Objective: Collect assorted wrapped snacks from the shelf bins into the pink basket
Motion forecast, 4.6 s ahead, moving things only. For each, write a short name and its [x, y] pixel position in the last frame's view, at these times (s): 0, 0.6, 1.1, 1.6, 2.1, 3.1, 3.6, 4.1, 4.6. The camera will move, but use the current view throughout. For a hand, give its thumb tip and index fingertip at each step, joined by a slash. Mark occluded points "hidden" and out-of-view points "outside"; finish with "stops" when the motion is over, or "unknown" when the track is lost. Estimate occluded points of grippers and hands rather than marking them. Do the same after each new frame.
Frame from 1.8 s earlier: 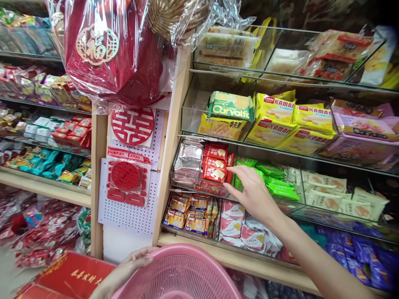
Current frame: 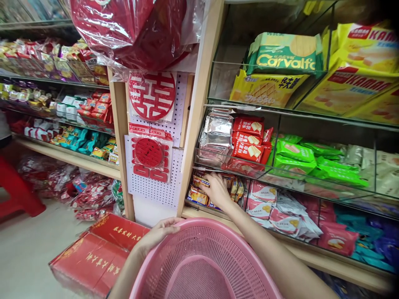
pink plastic basket: [201, 266] [203, 268] [205, 269] [204, 274] [207, 285] [206, 291] outside outside outside
orange and blue snack packet: hidden [223, 201] [224, 203] [225, 205] [224, 203] [207, 245] [197, 277] [194, 280] [192, 279]
orange and blue snack packet: hidden hidden hidden hidden hidden [210, 244] [199, 275] [196, 282] [194, 280]
left hand: [181, 229]/[187, 222] [181, 229]/[186, 221] [181, 228]/[188, 221] [181, 229]/[187, 222] [182, 230]/[187, 222] [182, 233]/[186, 225] [184, 239]/[188, 231] stops
right hand: [202, 184]/[202, 181] [223, 204]/[224, 203] [222, 209]/[222, 205] [223, 208]/[223, 206] [225, 207]/[225, 203] [210, 248]/[214, 240] [198, 282]/[202, 269] [193, 281]/[194, 272] outside/[194, 275]

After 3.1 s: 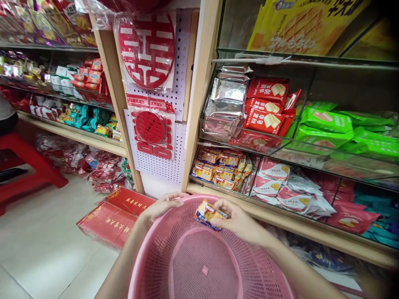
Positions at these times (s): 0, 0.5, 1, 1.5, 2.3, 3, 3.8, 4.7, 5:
pink plastic basket: [207, 253] [203, 264] [202, 265] [204, 267] [204, 269] [205, 273] [204, 266] stops
orange and blue snack packet: [209, 217] [200, 242] [197, 244] [195, 243] [196, 243] [192, 248] [178, 252] [184, 259] [184, 259]
orange and blue snack packet: [212, 216] [199, 240] [196, 245] [194, 244] [194, 244] [191, 245] [188, 245] [196, 256] [197, 261]
right hand: [212, 219]/[216, 213] [200, 246]/[204, 236] [196, 245]/[196, 238] [198, 260]/[197, 240] [193, 256]/[199, 227] [188, 245]/[195, 225] [178, 261]/[180, 237] [205, 279]/[196, 240] [187, 294]/[180, 241]

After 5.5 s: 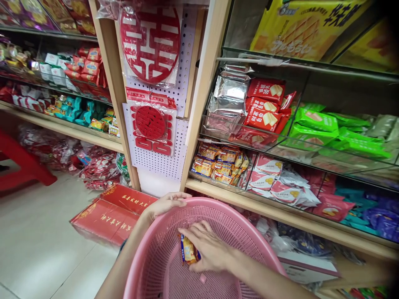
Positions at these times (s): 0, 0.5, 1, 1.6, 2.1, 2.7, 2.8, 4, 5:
pink plastic basket: [203, 255] [202, 242] [204, 238] [204, 238] [204, 239] [202, 245] [203, 245] [204, 253] [203, 253]
orange and blue snack packet: hidden hidden hidden hidden hidden [205, 227] [205, 231] [194, 248] [191, 248]
right hand: [190, 275]/[179, 230] [189, 261]/[182, 220] [212, 158]/[209, 150] [209, 157]/[207, 147] [209, 156]/[204, 147] [205, 224]/[206, 221] [204, 228]/[206, 226] [189, 271]/[185, 231] [191, 267]/[177, 229]

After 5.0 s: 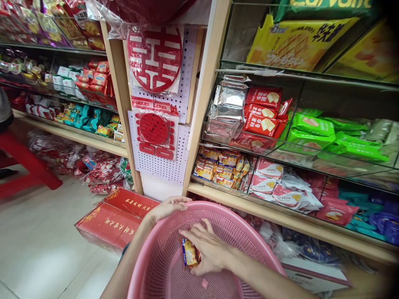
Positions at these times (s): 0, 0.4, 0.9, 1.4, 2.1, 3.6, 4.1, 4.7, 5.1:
pink plastic basket: [206, 257] [206, 257] [206, 257] [207, 257] [208, 253] [207, 246] [204, 235] [201, 227] [200, 230]
orange and blue snack packet: [195, 252] [195, 254] [196, 251] [206, 243] [201, 241] stops
right hand: [194, 271]/[180, 232] [196, 278]/[180, 237] [199, 272]/[182, 234] [198, 244]/[211, 218] [192, 266]/[202, 228] [225, 175]/[221, 166] [210, 153]/[210, 149] [209, 148]/[204, 146] [204, 168]/[204, 164]

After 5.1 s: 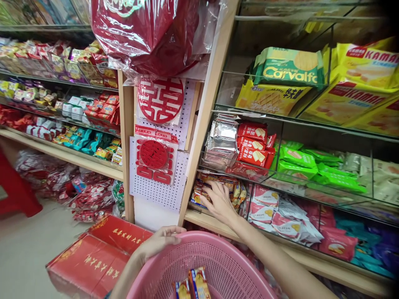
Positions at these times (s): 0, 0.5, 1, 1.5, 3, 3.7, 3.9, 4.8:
pink plastic basket: [199, 271] [202, 275] [202, 281] [204, 292] outside outside outside outside
orange and blue snack packet: hidden hidden hidden [202, 200] outside outside outside [183, 292]
right hand: [202, 195]/[202, 190] [202, 200]/[203, 193] [203, 202]/[202, 196] [201, 201]/[200, 197] [187, 291]/[183, 290] outside/[186, 284] outside/[187, 289] outside/[175, 290]

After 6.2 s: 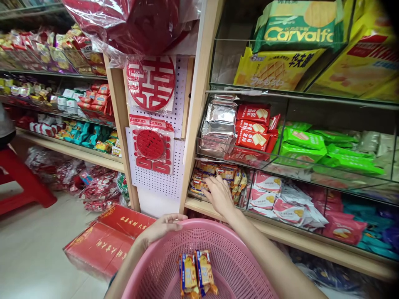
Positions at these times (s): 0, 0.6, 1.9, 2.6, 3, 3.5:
pink plastic basket: [198, 265] [200, 275] [204, 283] [204, 278] stops
orange and blue snack packet: [207, 186] [204, 193] [204, 266] stops
right hand: [204, 188]/[203, 184] [208, 199]/[206, 194] [202, 265]/[208, 261] outside/[203, 253] [214, 293]/[202, 250] outside/[203, 248]

